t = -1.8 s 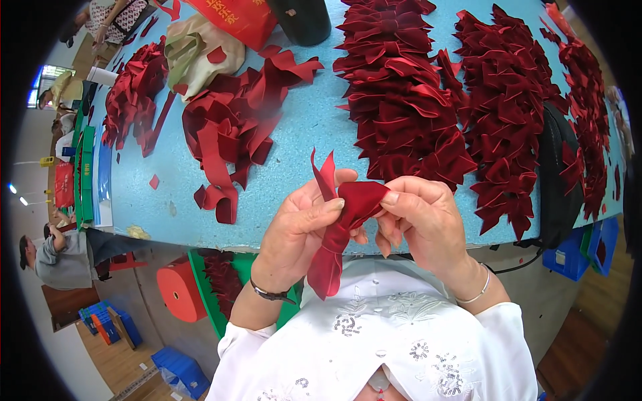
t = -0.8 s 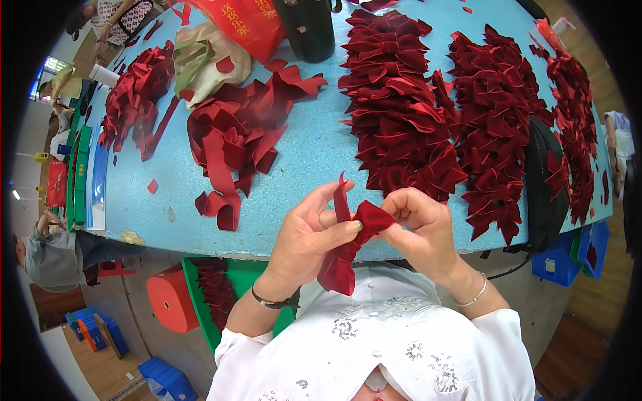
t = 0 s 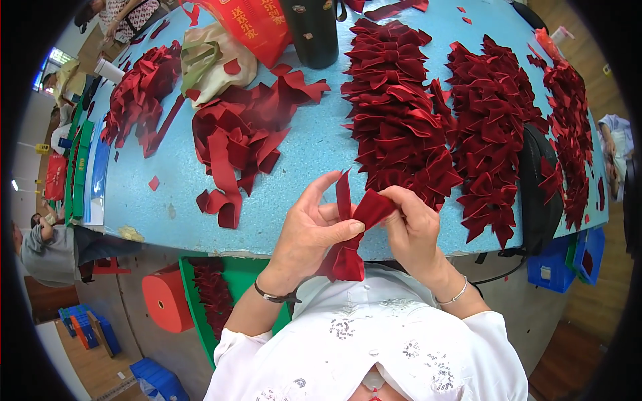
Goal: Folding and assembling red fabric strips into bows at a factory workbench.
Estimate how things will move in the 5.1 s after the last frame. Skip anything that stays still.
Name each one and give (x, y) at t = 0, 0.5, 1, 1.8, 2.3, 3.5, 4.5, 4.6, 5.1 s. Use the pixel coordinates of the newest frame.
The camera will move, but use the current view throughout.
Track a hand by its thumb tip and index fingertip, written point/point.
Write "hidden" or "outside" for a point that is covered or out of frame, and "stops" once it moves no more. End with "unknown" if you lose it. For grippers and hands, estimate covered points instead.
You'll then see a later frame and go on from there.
red velvet ribbon bow: (351, 233) (353, 241) (345, 233) (340, 212) (350, 219) (363, 236) (382, 258) (381, 256) (374, 252)
left hand: (361, 223)/(341, 178) (363, 231)/(369, 221) (353, 227)/(357, 212) (346, 211)/(346, 199) (356, 214)/(355, 202) (349, 238)/(354, 221) (386, 255)/(359, 270) (387, 252)/(360, 268) (378, 252)/(374, 263)
right hand: (383, 203)/(384, 194) (383, 204)/(383, 199) (381, 202)/(376, 192) (378, 229)/(383, 225) (377, 233)/(389, 231) (397, 209)/(396, 220) (381, 217)/(373, 209) (383, 210)/(374, 202) (385, 201)/(368, 192)

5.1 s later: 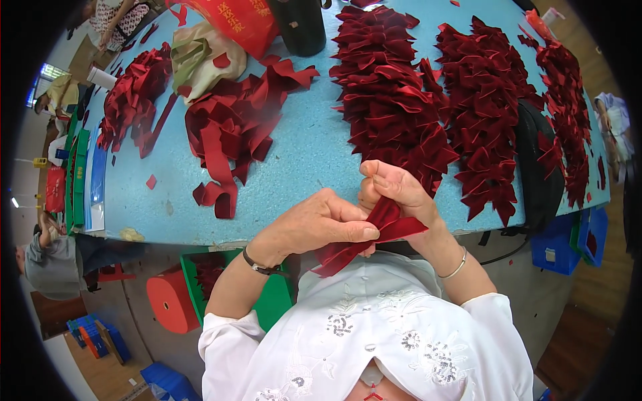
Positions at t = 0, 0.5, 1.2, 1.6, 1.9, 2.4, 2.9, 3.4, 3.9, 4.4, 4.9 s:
red velvet ribbon bow: (372, 233) (369, 215) (374, 217) (371, 216) (374, 218) (370, 219) (373, 207) (364, 206) (373, 208) stops
left hand: (376, 232)/(373, 244) (369, 222)/(369, 225) (372, 224)/(378, 216) (371, 223)/(378, 211) (373, 223)/(381, 212) (372, 224)/(379, 222) (369, 204)/(373, 191) (350, 196)/(355, 185) (357, 199)/(367, 188) (363, 205)/(369, 200) (359, 196)/(366, 195)
right hand: (380, 179)/(363, 172) (393, 202)/(388, 189) (402, 204)/(394, 194) (396, 202)/(391, 193) (394, 210)/(388, 200) (381, 209)/(385, 187) (393, 191)/(389, 182) (384, 198)/(382, 187) (381, 207)/(387, 186) (394, 200)/(391, 190) (391, 204)/(392, 185)

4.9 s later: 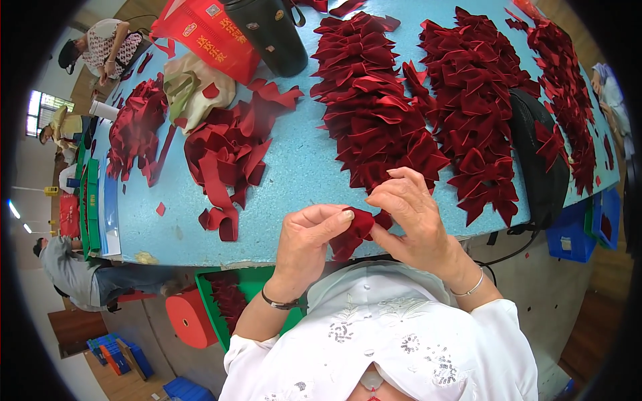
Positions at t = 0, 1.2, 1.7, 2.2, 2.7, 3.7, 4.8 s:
red velvet ribbon bow: (358, 230) (371, 234) (367, 239) (364, 227) (361, 226) (356, 221) (353, 218)
left hand: (345, 214)/(353, 213) (373, 236)/(374, 238) (373, 236)/(376, 242) (365, 229)/(368, 234) (364, 230)/(367, 231) (362, 226)/(360, 237) (356, 228)/(356, 206)
right hand: (380, 219)/(374, 202) (381, 203)/(386, 198) (375, 200)/(371, 194) (368, 194)/(365, 193) (368, 203)/(365, 197) (364, 187)/(359, 187) (376, 200)/(370, 179)

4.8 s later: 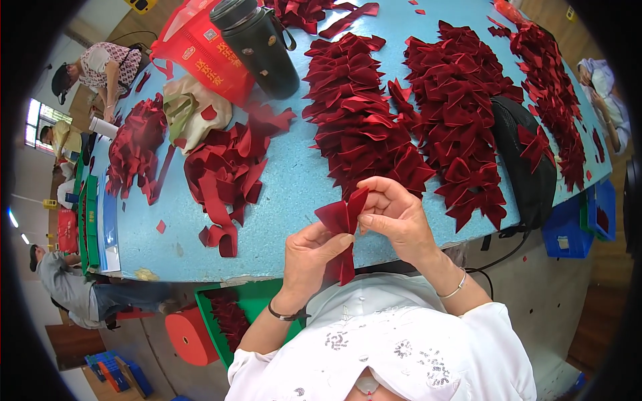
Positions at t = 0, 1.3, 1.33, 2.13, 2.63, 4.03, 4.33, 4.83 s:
red velvet ribbon bow: (345, 230) (348, 233) (348, 233) (357, 245) (357, 248) (364, 239) (362, 236) (344, 241)
left hand: (348, 240)/(348, 219) (343, 233)/(350, 226) (344, 233)/(351, 227) (356, 242)/(364, 234) (353, 244)/(362, 238) (366, 239)/(364, 257) (363, 237)/(364, 252) (340, 243)/(349, 241)
right hand: (366, 212)/(360, 193) (363, 237)/(362, 224) (363, 237)/(362, 224) (374, 229)/(366, 220) (366, 227)/(361, 218) (365, 208)/(357, 211) (361, 206)/(354, 214) (365, 203)/(361, 186)

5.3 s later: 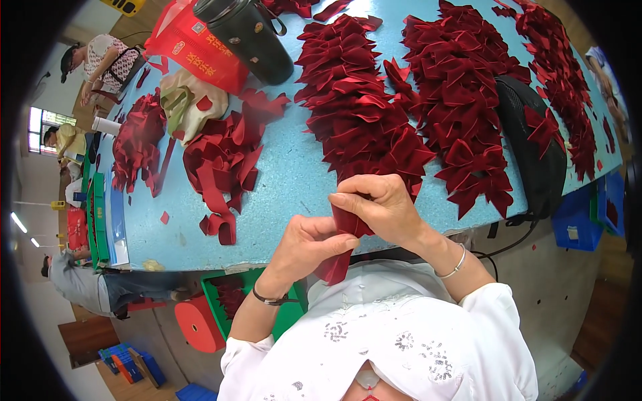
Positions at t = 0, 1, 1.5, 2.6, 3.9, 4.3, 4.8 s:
red velvet ribbon bow: (348, 233) (320, 220) (322, 221) (314, 206) (326, 224) (318, 213) (318, 224)
left hand: (352, 241)/(357, 233) (313, 222)/(316, 208) (321, 224)/(326, 210) (310, 201)/(314, 197) (330, 228)/(329, 211) (320, 219)/(305, 208) (324, 231)/(299, 227)
right hand: (339, 201)/(339, 201) (325, 220)/(324, 208) (325, 222)/(325, 211) (347, 224)/(341, 211) (357, 213)/(355, 195) (356, 213)/(357, 193) (360, 214)/(359, 209)

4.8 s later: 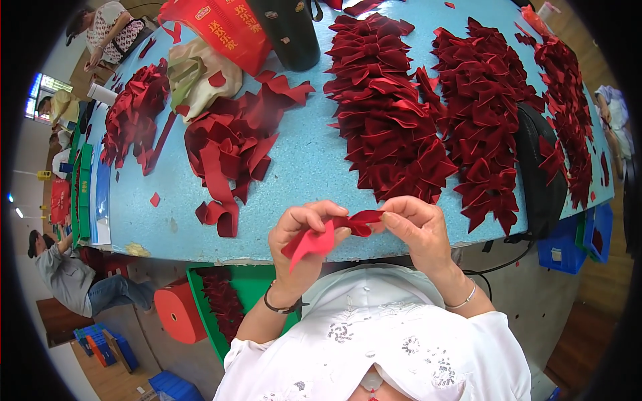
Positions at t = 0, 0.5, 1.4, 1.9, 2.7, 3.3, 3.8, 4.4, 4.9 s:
red velvet ribbon bow: (339, 225) (346, 241) (352, 217) (350, 217) (356, 210) (379, 212) (375, 208) (379, 213) (373, 213)
left hand: (345, 233)/(321, 226) (356, 246)/(335, 244) (348, 211)/(347, 200) (351, 220)/(344, 195) (355, 224)/(350, 200) (359, 226)/(359, 200) (346, 217)/(348, 214) (340, 209)/(344, 206) (334, 198)/(337, 195)
right hand: (384, 219)/(382, 214) (381, 235)/(378, 227) (376, 210)/(380, 207) (376, 212)/(373, 213) (380, 205)/(377, 207) (377, 213)/(379, 202) (383, 205)/(387, 196) (382, 214)/(381, 205) (377, 213)/(375, 205)

